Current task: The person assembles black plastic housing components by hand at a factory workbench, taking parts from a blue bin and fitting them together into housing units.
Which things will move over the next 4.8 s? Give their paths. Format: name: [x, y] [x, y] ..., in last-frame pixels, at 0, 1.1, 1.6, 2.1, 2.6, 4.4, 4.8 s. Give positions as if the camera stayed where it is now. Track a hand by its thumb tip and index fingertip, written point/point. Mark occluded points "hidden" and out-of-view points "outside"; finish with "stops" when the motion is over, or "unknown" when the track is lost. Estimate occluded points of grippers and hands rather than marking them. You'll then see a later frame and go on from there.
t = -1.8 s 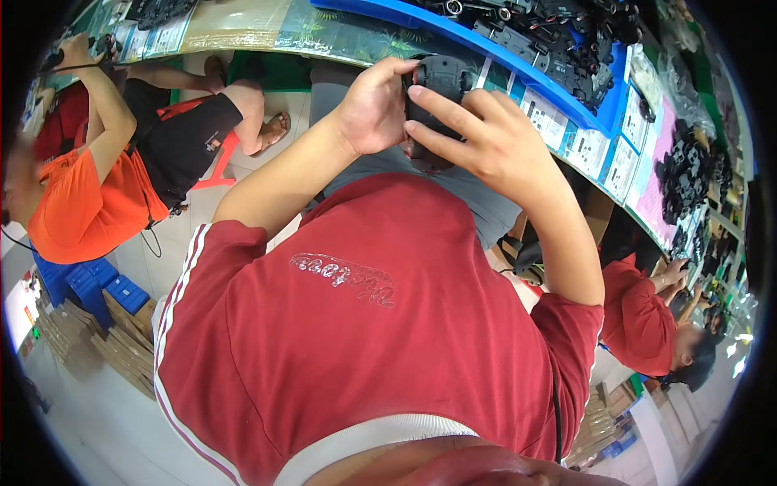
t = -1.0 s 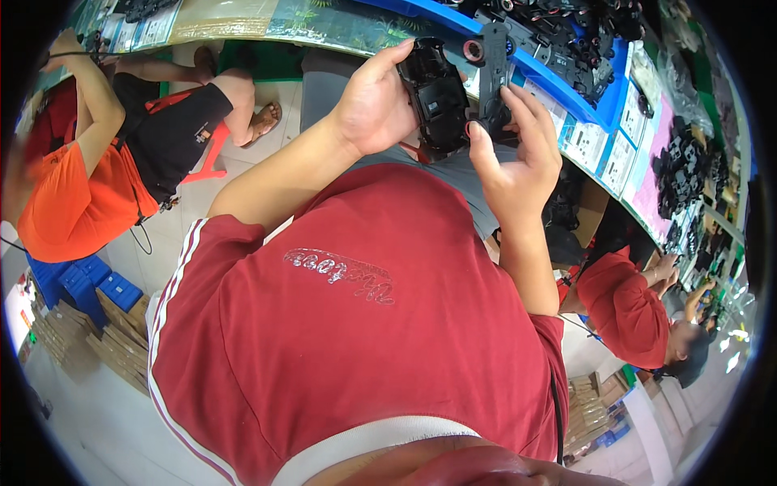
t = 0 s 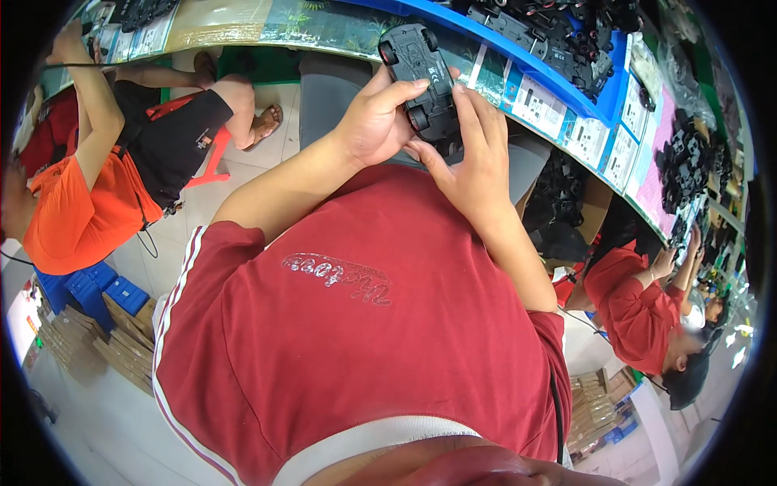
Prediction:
black toy car chassis with wheels: [421, 83] outside outside hidden hidden hidden hidden
black toy car chassis with wheels: hidden outside outside outside outside [607, 124] [625, 161]
left hand: [421, 77]/[436, 54] outside outside outside outside outside outside
right hand: [426, 142]/[456, 92] [521, 94]/[524, 102] [518, 98]/[523, 103] [513, 99]/[518, 103] [506, 94]/[514, 101] [594, 134]/[618, 133] [622, 171]/[637, 169]

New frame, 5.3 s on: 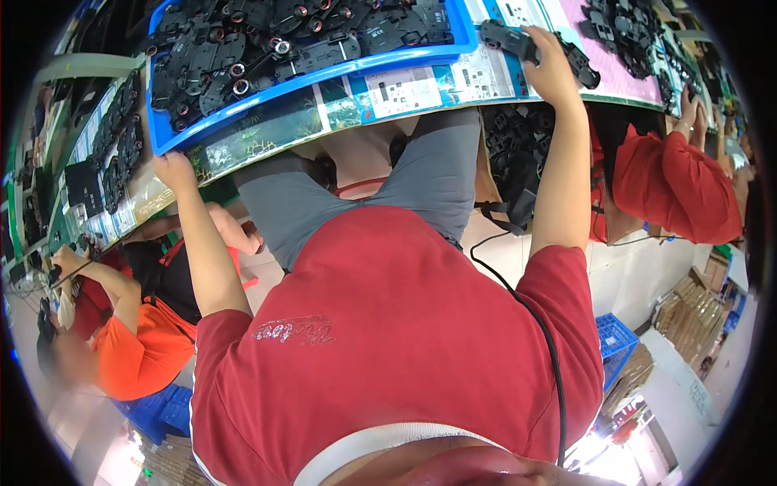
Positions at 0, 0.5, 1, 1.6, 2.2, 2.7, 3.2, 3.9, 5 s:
black toy car chassis with wheels: [510, 41] [515, 47] [577, 55] [575, 57] [578, 56] [578, 58] [568, 74] [216, 168] [151, 134]
glossy black toy car body shell: [578, 62] [578, 62] [578, 62] [579, 59] [576, 62] [575, 61] [566, 78] hidden hidden
left hand: [168, 144]/[174, 141] [168, 144]/[174, 141] [167, 147]/[173, 145] [170, 146]/[173, 142] [169, 146]/[172, 141] [170, 144]/[173, 139] [191, 158]/[182, 157] [217, 166]/[227, 142] [152, 138]/[161, 140]
right hand: [534, 57]/[528, 25] [530, 66]/[531, 39] [591, 76]/[598, 52] [585, 75]/[590, 54] [584, 74]/[593, 56] [578, 73]/[594, 60] [567, 85]/[591, 78] [352, 163]/[369, 149] [401, 85]/[415, 100]

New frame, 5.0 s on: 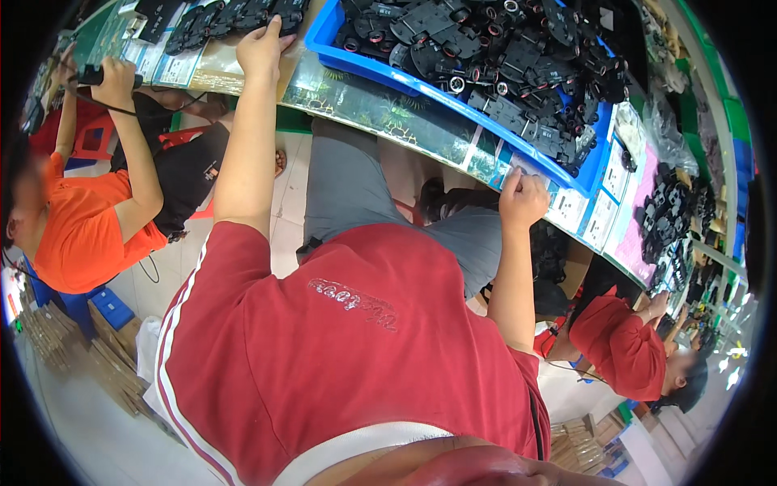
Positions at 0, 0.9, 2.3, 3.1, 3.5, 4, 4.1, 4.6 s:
black toy car chassis with wheels: hidden [470, 74] [600, 177] [592, 183] [621, 224] [621, 223] [622, 227] [616, 230]
left hand: [281, 19]/[280, 27] [313, 46]/[307, 46] [306, 47]/[299, 45] [304, 49]/[298, 43] [300, 49]/[295, 38] [303, 50]/[295, 40] [305, 50]/[298, 40] [307, 62]/[302, 55]
right hand: [519, 169]/[519, 187] [470, 74]/[482, 57] [611, 184]/[617, 185] [585, 192]/[601, 189] [625, 241]/[638, 237] [621, 236]/[633, 226] [620, 237]/[633, 227] [607, 236]/[622, 237]

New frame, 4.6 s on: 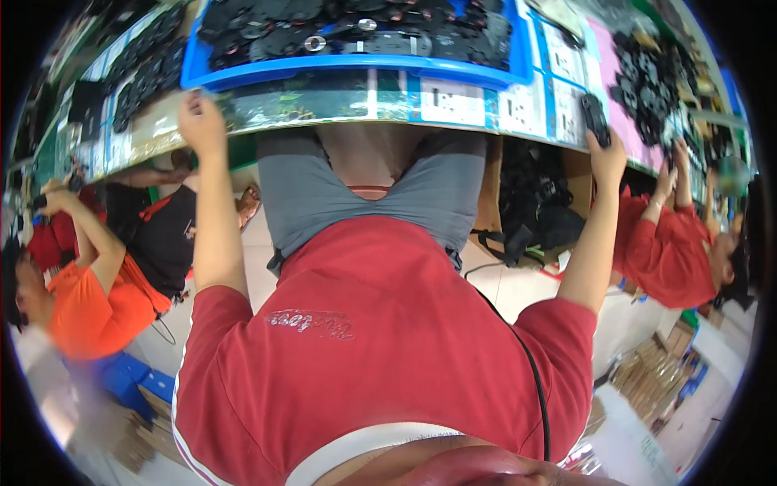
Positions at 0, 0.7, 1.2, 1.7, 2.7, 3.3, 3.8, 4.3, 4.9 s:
black toy car chassis with wheels: [596, 120] [305, 128] [134, 165] [106, 127] hidden hidden hidden hidden hidden
glossy black toy car body shell: [591, 122] [282, 149] hidden hidden hidden hidden hidden hidden hidden
black toy car chassis with wheels: hidden hidden hidden hidden [454, 32] [564, 63] [541, 95] [540, 93] [537, 75]
left hand: [206, 99]/[202, 95] [292, 129]/[308, 115] [148, 169]/[139, 165] [114, 133]/[116, 134] [202, 84]/[198, 83] [200, 89]/[199, 87] [199, 89]/[197, 89] [197, 90]/[195, 91] [187, 97]/[182, 95]
right hand: [588, 131]/[606, 125] [365, 183]/[361, 139] [456, 95]/[461, 105] [451, 95]/[459, 103] [432, 38]/[446, 22] [573, 80]/[584, 78] [525, 113]/[543, 98] [554, 90]/[563, 83] [550, 97]/[558, 77]

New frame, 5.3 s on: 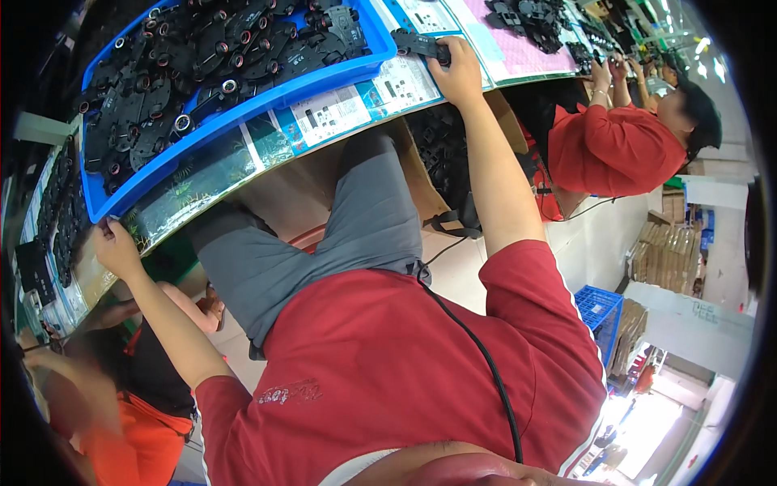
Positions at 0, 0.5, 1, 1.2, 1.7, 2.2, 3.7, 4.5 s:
black toy car chassis with wheels: [420, 46] [420, 45] [418, 44] [416, 44] [421, 45] [427, 60] [494, 58] [493, 57]
left hand: [111, 216]/[108, 215] [114, 211]/[111, 209] [110, 215]/[106, 212] [111, 218]/[106, 216] [123, 226]/[120, 226] [126, 224]/[124, 223] stops
right hand: [435, 59]/[443, 43] [433, 57]/[443, 41] [432, 59]/[442, 42] [432, 59]/[443, 43] [428, 61]/[443, 44] [438, 77]/[443, 56] [504, 67]/[510, 51] [504, 66]/[512, 51]

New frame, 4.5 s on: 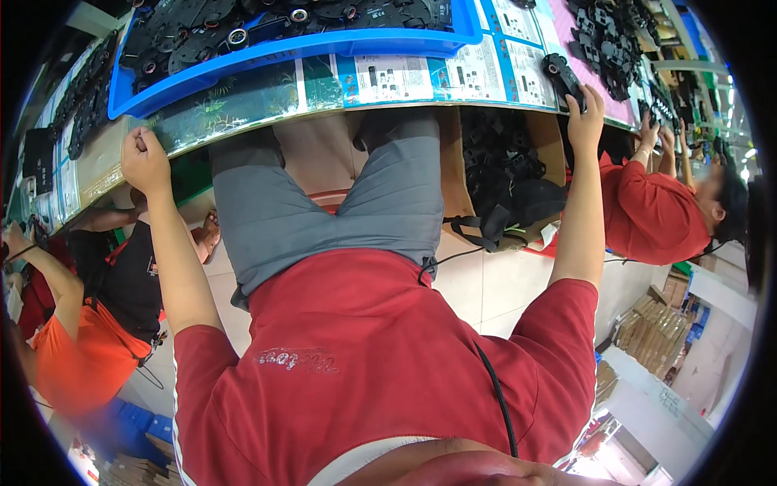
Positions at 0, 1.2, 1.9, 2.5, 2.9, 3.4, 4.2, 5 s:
black toy car chassis with wheels: [565, 83] [562, 87] [388, 163] [306, 180] [299, 176] [312, 164] [298, 182] [221, 174]
glossy black toy car body shell: [560, 86] [556, 90] [356, 186] [257, 221] [245, 223] [246, 219] [250, 221] hidden
left hand: [147, 127]/[145, 128] [213, 136]/[213, 137] [392, 183]/[404, 144] [306, 202]/[320, 155] [298, 201]/[311, 159] [300, 196]/[313, 164] [300, 203]/[308, 159] [223, 182]/[227, 155]
right hand: [572, 95]/[584, 83] [557, 101]/[579, 91] [403, 207]/[422, 161] [337, 225]/[335, 178] [330, 215]/[332, 173] [338, 207]/[344, 166] [328, 219]/[331, 180] [384, 111]/[395, 121]

